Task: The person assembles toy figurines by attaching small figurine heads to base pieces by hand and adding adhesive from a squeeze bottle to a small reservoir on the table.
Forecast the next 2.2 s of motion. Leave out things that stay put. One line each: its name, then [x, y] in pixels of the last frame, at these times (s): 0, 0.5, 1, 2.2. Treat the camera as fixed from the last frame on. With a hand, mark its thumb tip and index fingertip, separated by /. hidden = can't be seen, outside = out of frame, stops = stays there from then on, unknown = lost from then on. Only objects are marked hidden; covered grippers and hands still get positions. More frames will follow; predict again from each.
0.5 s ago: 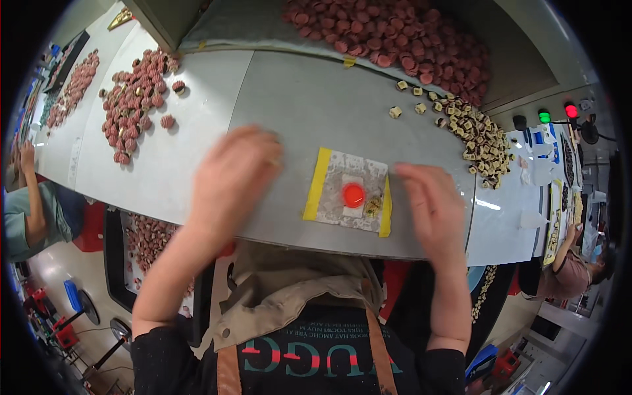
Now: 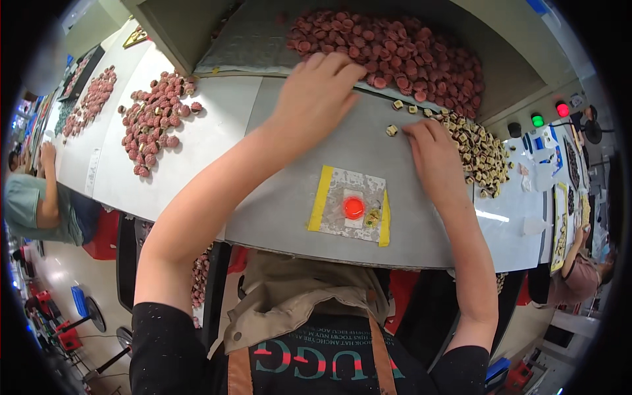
small cream and dark figurine head: [414, 158] [415, 194] [409, 186] [346, 209]
pink round base piece: hidden hidden [338, 168] [332, 199]
left hand: [346, 93]/[352, 76] [344, 84]/[345, 79] [339, 152]/[346, 143] [317, 196]/[335, 181]
right hand: [416, 140]/[411, 126] [419, 202]/[417, 189] [417, 193]/[413, 179] [365, 215]/[357, 202]

